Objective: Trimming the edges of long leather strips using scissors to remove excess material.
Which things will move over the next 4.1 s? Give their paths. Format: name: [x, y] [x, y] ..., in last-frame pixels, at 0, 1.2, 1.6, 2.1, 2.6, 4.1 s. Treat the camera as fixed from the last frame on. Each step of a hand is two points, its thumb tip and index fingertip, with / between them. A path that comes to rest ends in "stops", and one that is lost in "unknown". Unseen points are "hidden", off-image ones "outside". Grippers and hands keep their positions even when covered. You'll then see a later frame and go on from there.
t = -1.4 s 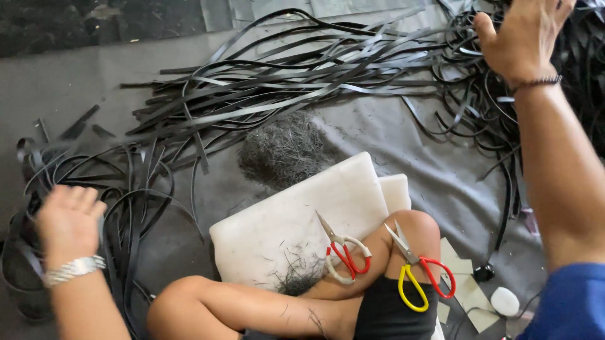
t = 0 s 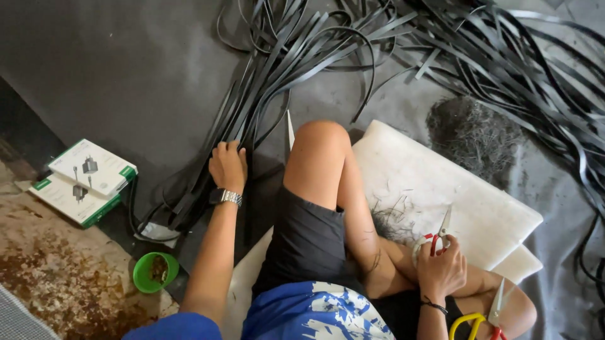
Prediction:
long black leather strip: hidden [396, 200] [388, 193] [387, 185] [391, 152] [418, 164]
left hand: [241, 152]/[236, 144] [408, 161]/[409, 128] [387, 131]/[384, 104] [381, 83]/[385, 79] outside [408, 241]/[407, 220]
right hand: [431, 241]/[448, 237] [415, 258]/[372, 235] [412, 271]/[379, 247] [411, 296]/[390, 307] [413, 339]/outside [458, 277]/[459, 269]

